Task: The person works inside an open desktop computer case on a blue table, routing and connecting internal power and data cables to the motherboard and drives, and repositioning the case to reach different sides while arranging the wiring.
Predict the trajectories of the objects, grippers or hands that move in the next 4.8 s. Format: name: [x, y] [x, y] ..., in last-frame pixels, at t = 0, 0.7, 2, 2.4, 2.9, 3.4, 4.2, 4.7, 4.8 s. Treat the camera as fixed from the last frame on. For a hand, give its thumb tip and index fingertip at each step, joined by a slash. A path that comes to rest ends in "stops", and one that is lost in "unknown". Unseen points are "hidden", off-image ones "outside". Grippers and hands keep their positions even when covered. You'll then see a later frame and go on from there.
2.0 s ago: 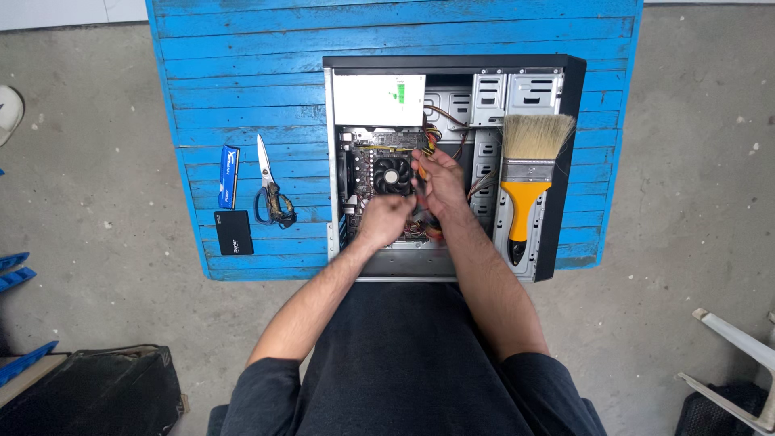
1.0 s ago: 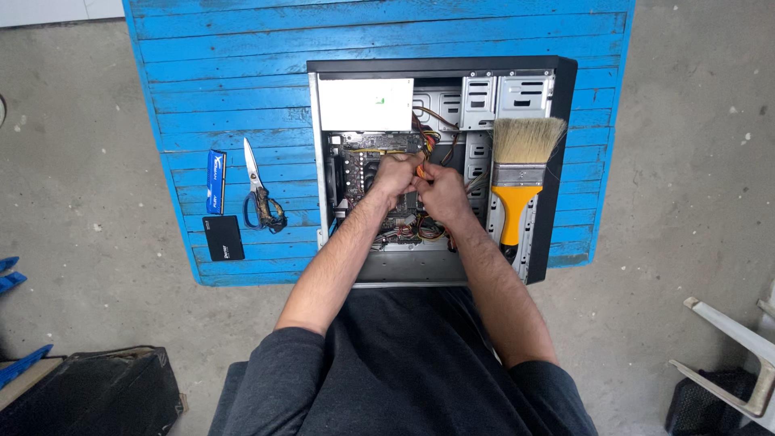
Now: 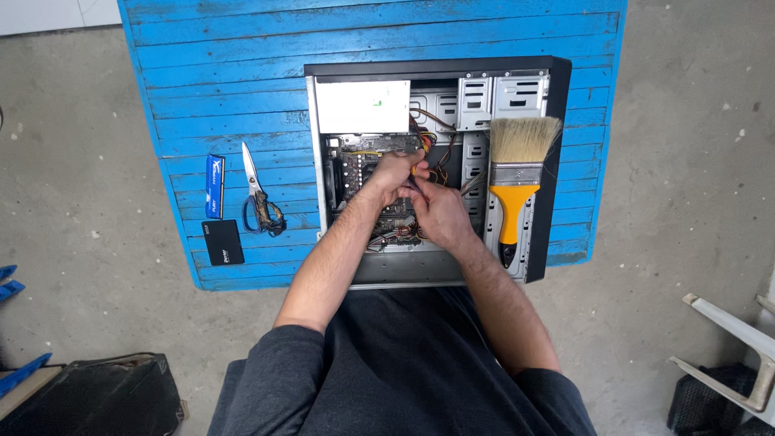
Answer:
left hand: [421, 152]/[424, 166] [415, 151]/[421, 162] [412, 157]/[418, 169] [406, 156]/[415, 168] [417, 157]/[404, 156] [416, 154]/[409, 156] [399, 161]/[405, 152] [408, 162]/[407, 171] [412, 160]/[413, 170]
right hand: [411, 193]/[412, 184] [428, 187]/[422, 176] [426, 149]/[427, 144] [427, 147]/[425, 148] [432, 145]/[434, 147] [429, 146]/[428, 145] [421, 155]/[424, 152] [410, 178]/[435, 155] [405, 189]/[423, 170]

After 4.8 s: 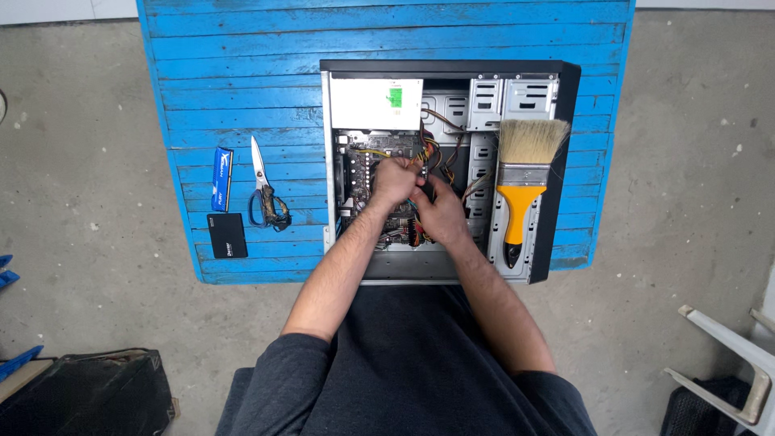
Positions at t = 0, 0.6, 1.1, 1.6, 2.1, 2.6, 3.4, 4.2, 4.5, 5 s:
left hand: [421, 162]/[421, 172] [427, 156]/[429, 166] [426, 151]/[427, 161] [424, 157]/[425, 155] [423, 159]/[426, 157] [418, 152]/[421, 156] [420, 158]/[426, 160] [432, 162]/[428, 168] [436, 174]/[427, 176] [421, 154]/[427, 163]
right hand: [414, 189]/[432, 171] [404, 220]/[415, 211] [396, 223]/[408, 219] [433, 149]/[439, 136] [435, 151]/[434, 151] [436, 157]/[438, 163] [440, 158]/[435, 160] [410, 224]/[421, 191] [396, 254]/[403, 224] [424, 191]/[441, 178]

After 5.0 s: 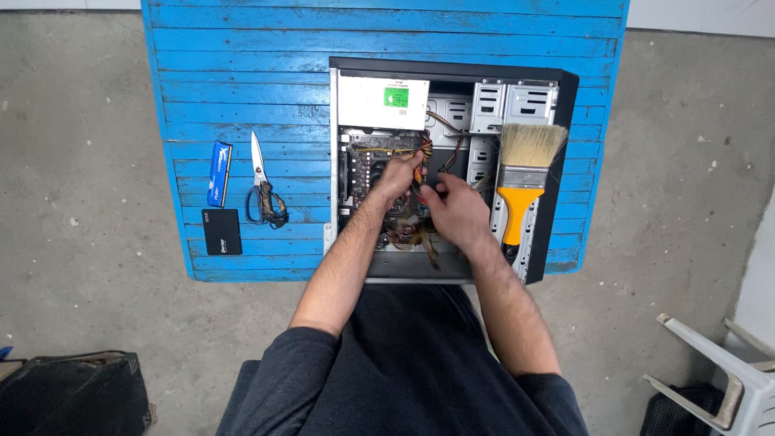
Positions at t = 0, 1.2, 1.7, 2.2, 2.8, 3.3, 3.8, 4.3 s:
left hand: [418, 155]/[423, 164] [418, 165]/[424, 171] [418, 174]/[436, 160] [425, 163]/[427, 171] [422, 163]/[426, 169] [413, 156]/[417, 169] stops
right hand: [424, 189]/[441, 177] [454, 170]/[445, 174] [428, 192]/[420, 188] [429, 179]/[430, 172] [437, 172]/[430, 174] [429, 168]/[423, 173] [434, 166]/[434, 165] [426, 164]/[425, 180]

